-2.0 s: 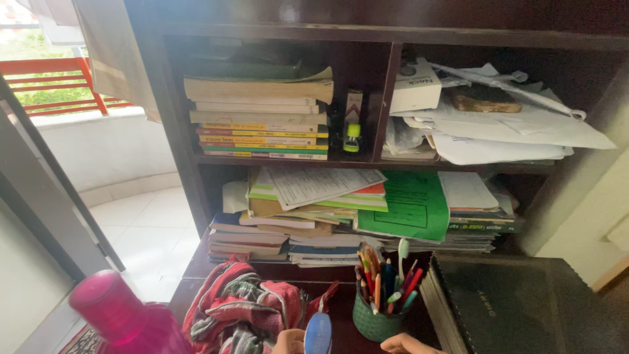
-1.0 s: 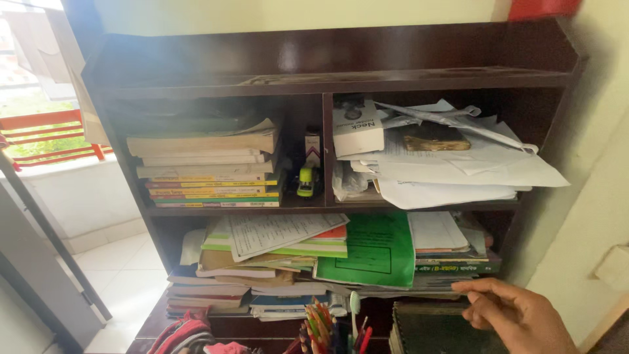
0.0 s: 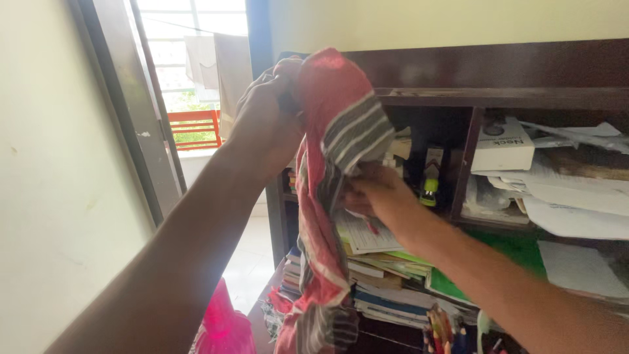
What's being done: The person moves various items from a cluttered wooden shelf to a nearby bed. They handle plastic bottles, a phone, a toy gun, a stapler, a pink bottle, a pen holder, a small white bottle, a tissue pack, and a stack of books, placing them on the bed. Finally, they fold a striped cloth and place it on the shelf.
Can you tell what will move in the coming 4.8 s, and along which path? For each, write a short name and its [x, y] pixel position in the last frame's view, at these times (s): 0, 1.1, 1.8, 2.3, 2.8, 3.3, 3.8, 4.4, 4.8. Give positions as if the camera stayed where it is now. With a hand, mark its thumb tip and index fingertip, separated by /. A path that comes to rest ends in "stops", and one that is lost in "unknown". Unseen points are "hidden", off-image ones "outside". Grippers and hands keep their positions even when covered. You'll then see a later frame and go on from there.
red and grey striped cloth: [326, 197] [270, 242] [293, 232] [312, 218] [251, 206] [282, 219] [332, 197] [332, 215] [344, 226]
left hand: [290, 76]/[299, 64] [279, 169]/[293, 166] [275, 136]/[288, 120] [232, 77]/[246, 79] [264, 60]/[281, 65] [257, 121]/[260, 113] [232, 92]/[234, 97] [217, 87]/[216, 82] [221, 100]/[217, 96]
right hand: [347, 179]/[340, 176] [323, 160]/[316, 145] [375, 127]/[375, 130] [409, 125]/[432, 122] [325, 221]/[301, 258] [400, 139]/[387, 136] [455, 98]/[455, 84] [505, 100]/[511, 92] [515, 112]/[509, 97]

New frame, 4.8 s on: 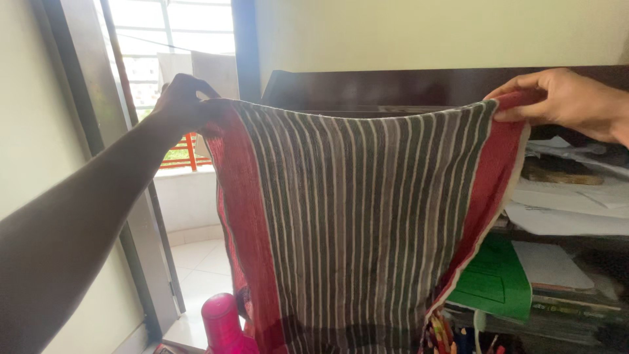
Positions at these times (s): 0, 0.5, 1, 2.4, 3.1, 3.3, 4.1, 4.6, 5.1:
red and grey striped cloth: [359, 226] [356, 223] [368, 151] [339, 178] [335, 190] [359, 208] [382, 201] [392, 168] [394, 128]
left hand: [225, 108]/[220, 104] [225, 111]/[233, 107] [213, 55]/[221, 47] [346, 32]/[354, 19] [290, 43]/[295, 64] [284, 63]/[308, 102] [337, 105]/[337, 91] [355, 77]/[342, 50] [390, 97]/[394, 93]
right hand: [501, 118]/[494, 104] [512, 101]/[510, 108] [478, 27]/[449, 51] [370, 155]/[361, 150] [383, 161]/[373, 144] [411, 121]/[401, 108] [440, 108]/[431, 98] [473, 36]/[471, 48] [399, 89]/[395, 78]

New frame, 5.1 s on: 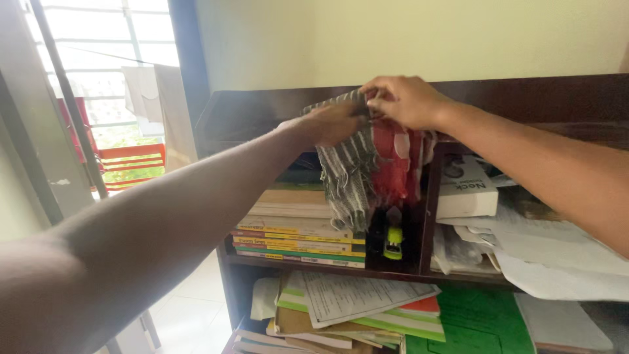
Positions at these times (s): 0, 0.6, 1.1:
left hand: [361, 117]/[367, 111] [337, 129]/[345, 127] [325, 117]/[327, 122]
right hand: [371, 107]/[368, 94] [356, 131]/[368, 121] [371, 128]/[373, 115]

